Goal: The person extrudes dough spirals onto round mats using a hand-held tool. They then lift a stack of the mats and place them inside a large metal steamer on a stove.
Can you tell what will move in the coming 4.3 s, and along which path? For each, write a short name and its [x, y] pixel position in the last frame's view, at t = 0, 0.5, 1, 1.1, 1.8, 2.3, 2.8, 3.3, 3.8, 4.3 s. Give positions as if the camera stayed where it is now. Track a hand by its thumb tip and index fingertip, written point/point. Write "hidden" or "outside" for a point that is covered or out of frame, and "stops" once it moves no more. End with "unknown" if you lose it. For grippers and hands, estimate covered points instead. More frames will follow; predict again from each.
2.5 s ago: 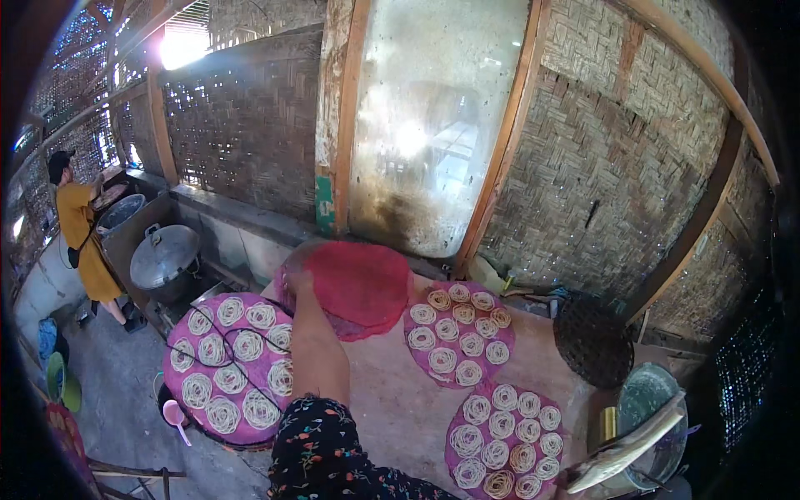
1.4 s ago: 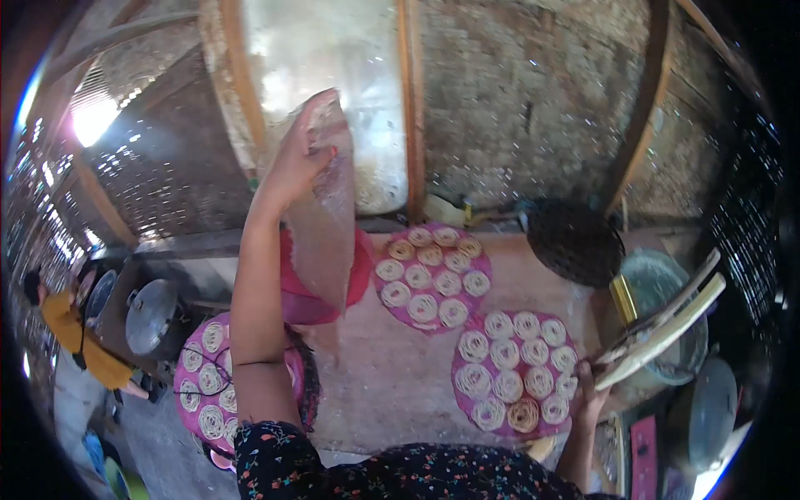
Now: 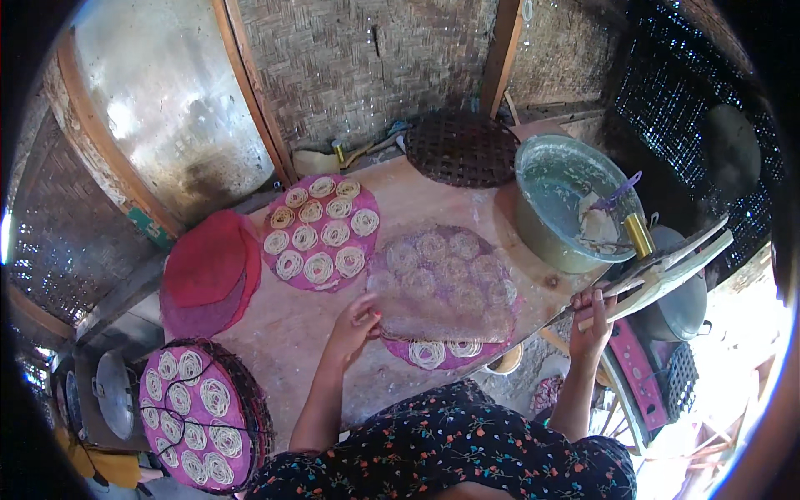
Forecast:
translucent round mesh mat: [444, 285] [448, 292] [442, 298] [440, 299] [446, 302] stops
dark-handled brass dough press barrel: [650, 260] [622, 243] [588, 239] [578, 237] [409, 296] [395, 300] [396, 303] [368, 294] [411, 347] [409, 285]
pale wooden press plunger: [662, 278] [644, 258] [613, 248] [605, 246] [425, 271] [414, 275] [415, 277] [389, 272] [395, 332] [380, 263]
left hand: [381, 315]/[379, 298] [419, 307]/[420, 290] [412, 340]/[411, 324] [407, 340]/[405, 323] [311, 218]/[337, 237] [298, 241]/[320, 255] [300, 245]/[324, 262] [272, 240]/[303, 239] [403, 341]/[409, 311] [420, 312]/[428, 287]
right hand: [597, 293]/[600, 286] [579, 285]/[579, 275] [550, 291]/[550, 278] [541, 296]/[541, 282] [450, 285]/[449, 311] [426, 282]/[445, 308] [431, 288]/[450, 310] [413, 282]/[426, 308] [415, 289]/[421, 287] [385, 296]/[344, 265]

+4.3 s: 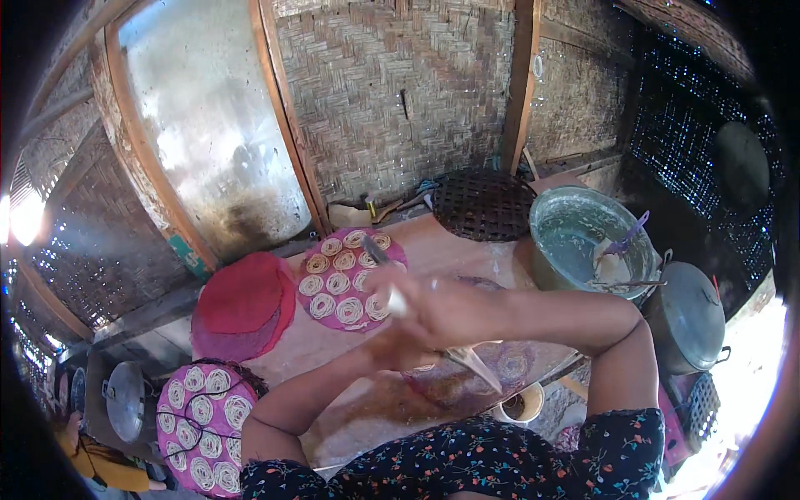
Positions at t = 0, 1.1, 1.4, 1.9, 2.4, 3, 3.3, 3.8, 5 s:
dark-handled brass dough press barrel: [431, 325] [292, 313] [310, 316] [318, 312] [424, 296] [356, 293] [356, 282] [365, 291] [367, 266]
pale wooden press plunger: [406, 306] [356, 325] stops
thin brown dough spatula: [631, 284] [616, 273] [619, 250] [608, 278] [522, 268] [400, 309] [382, 292] [384, 302] [430, 314]
left hand: [440, 349]/[448, 327] [316, 315]/[302, 302] [337, 311]/[324, 301] [362, 309]/[354, 297] [410, 302]/[410, 287] [377, 306]/[366, 293] [371, 305]/[361, 290] [380, 306]/[369, 291] [380, 280]/[369, 265]
right hand: [409, 323]/[377, 295] [635, 278]/[633, 275] [643, 261]/[644, 259] [629, 280]/[626, 278] [572, 258]/[561, 255] [463, 310]/[438, 288] [467, 278]/[436, 254] [466, 287]/[459, 270] [474, 338]/[457, 314]

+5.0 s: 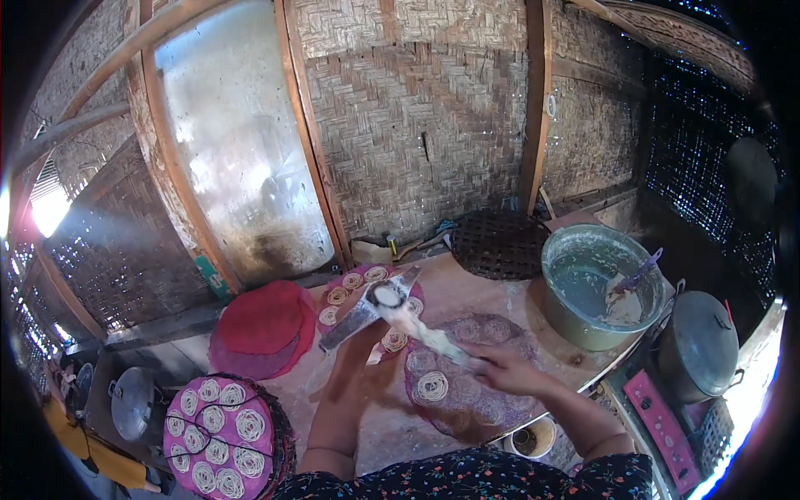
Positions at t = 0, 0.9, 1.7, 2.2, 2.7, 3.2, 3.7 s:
dark-handled brass dough press barrel: [384, 297] [345, 336] [422, 390] [430, 327] [429, 326] [422, 328] [435, 334]
pale wooden press plunger: [372, 355] [472, 370] [458, 361] [453, 309] [442, 308] [436, 308] [445, 319]
thin brown dough spatula: [440, 343] [640, 315] stops
left hand: [395, 311]/[386, 297] [369, 339]/[371, 330] [440, 415]/[442, 380] [398, 255]/[376, 257] [396, 263]/[383, 273] [393, 261]/[383, 266] [398, 275]/[384, 283]
right hand: [482, 368]/[466, 345] [505, 339]/[465, 364] [479, 392]/[462, 361] [469, 354]/[466, 365] [461, 339]/[466, 355] [463, 339]/[471, 354] [462, 345]/[471, 354]

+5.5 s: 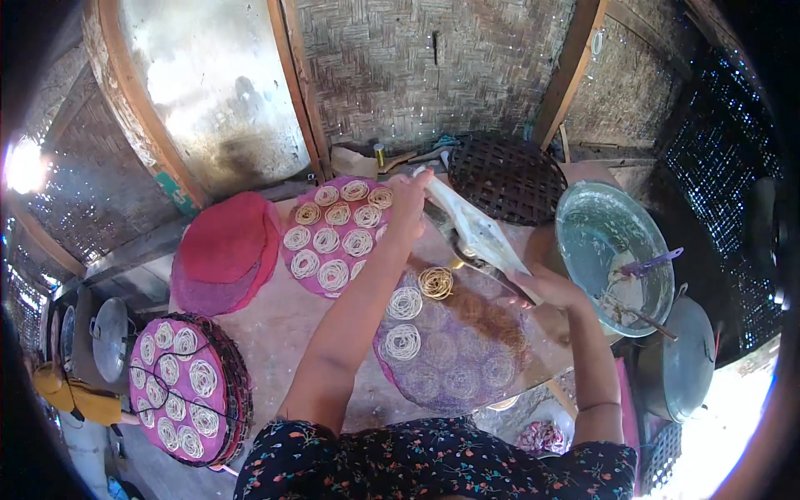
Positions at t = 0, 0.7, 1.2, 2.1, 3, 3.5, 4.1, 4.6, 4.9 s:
dark-handled brass dough press barrel: [466, 254] [483, 258] [480, 266] [454, 296] [445, 308] [452, 295] [480, 300] [484, 298] [493, 297]
pale wooden press plunger: [480, 234] [495, 239] [489, 250] [467, 276] [455, 290] [470, 283] [490, 286] [495, 286] [505, 285]
left hand: [425, 176]/[412, 183] [444, 179]/[434, 183] [445, 198]/[435, 199] [424, 206]/[402, 208] [396, 225]/[379, 230] [415, 220]/[395, 221] [439, 223]/[427, 226] [446, 226]/[428, 224] [458, 224]/[448, 221]
right hand: [505, 272]/[505, 291] [519, 273]/[531, 295] [512, 284]/[517, 296] [501, 298]/[497, 326] [484, 313]/[490, 328] [497, 312]/[505, 304] [525, 299]/[533, 324] [532, 304]/[535, 322] [539, 306]/[537, 314]

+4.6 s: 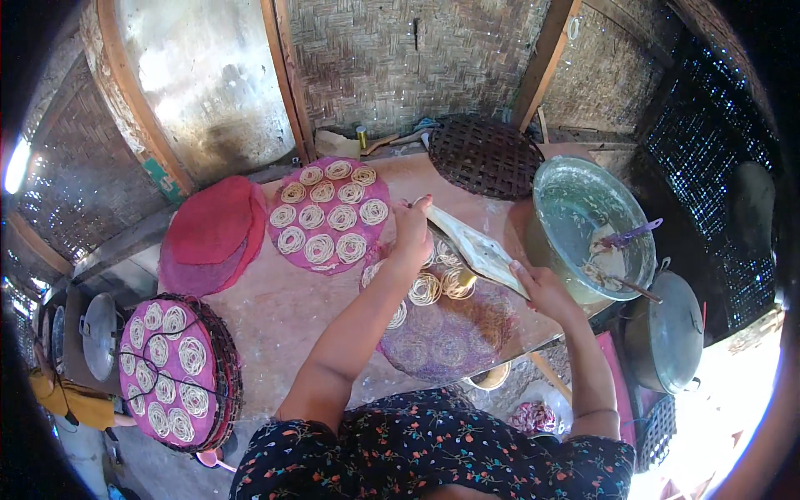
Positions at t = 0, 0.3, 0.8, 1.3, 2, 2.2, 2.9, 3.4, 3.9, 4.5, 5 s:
dark-handled brass dough press barrel: [469, 262] [478, 262] [489, 263] [492, 257] [417, 347] [376, 394] [405, 383] [384, 373] [188, 365] [247, 338] [235, 357]
pale wooden press plunger: [479, 250] [489, 250] [502, 254] [502, 247] [415, 327] [385, 378] [394, 373] [445, 300] [307, 334] stops
left hand: [430, 195]/[412, 195] [441, 193]/[432, 192] [470, 241]/[475, 257] [471, 253]/[470, 265] [436, 349]/[444, 325] [409, 392]/[416, 371] [425, 390]/[437, 369] [376, 388]/[381, 365] [220, 351]/[210, 333] [273, 322]/[254, 312] [263, 332]/[250, 323]
right hand: [515, 264]/[519, 286] [523, 269]/[522, 280] [535, 274]/[530, 292] [530, 268]/[528, 286] [481, 336]/[480, 332] [450, 357]/[457, 353] [415, 381]/[405, 358] [460, 370]/[454, 329] [455, 221]/[439, 222] [444, 261]/[445, 258] [455, 252]/[455, 248]

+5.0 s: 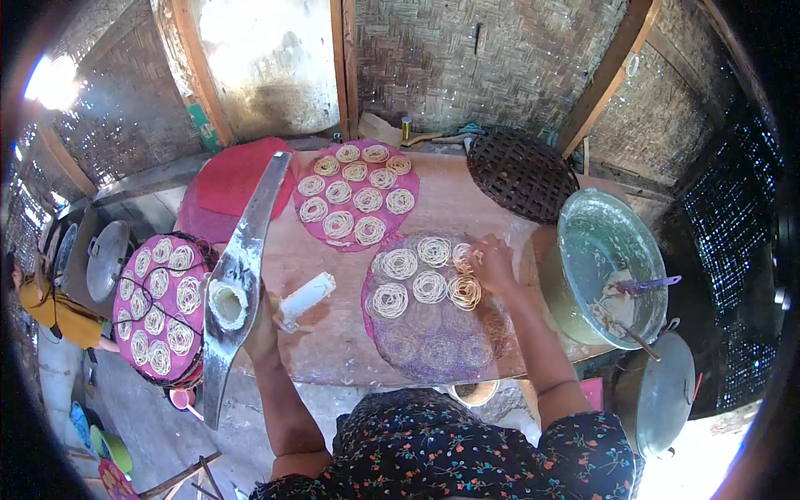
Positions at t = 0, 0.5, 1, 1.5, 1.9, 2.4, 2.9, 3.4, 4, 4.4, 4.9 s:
dark-handled brass dough press barrel: [230, 302] [224, 300] [192, 290] [175, 280] [160, 281] [251, 249] [504, 218] [457, 191] [537, 191] [504, 148] [436, 211]
pale wooden press plunger: [302, 301] [302, 301] [302, 301] [302, 301] [302, 301] [302, 301] [302, 301] [302, 301] [302, 301] [302, 301] [534, 296]
thin brown dough spatula: [634, 337] [634, 337] [619, 329] [638, 298] [618, 316] [643, 287] [609, 230] [626, 227] [611, 252] [632, 325] [645, 327]
left hand: [263, 286]/[253, 274] [256, 288]/[255, 279] [221, 281]/[222, 275] [206, 278]/[199, 263] [204, 287]/[197, 278] [272, 252]/[261, 233] [499, 223]/[501, 191] [493, 197]/[485, 186] [541, 203]/[532, 175] [517, 167]/[509, 139] [471, 217]/[462, 210]
right hand: [472, 259]/[473, 255] [502, 265]/[502, 258] [632, 336]/[632, 335] [650, 309]/[650, 307] [625, 324]/[619, 319] [662, 305]/[656, 299] [598, 247]/[584, 222] [618, 263]/[615, 235] [584, 293]/[591, 260] [634, 325]/[629, 308] [592, 284]/[545, 301]

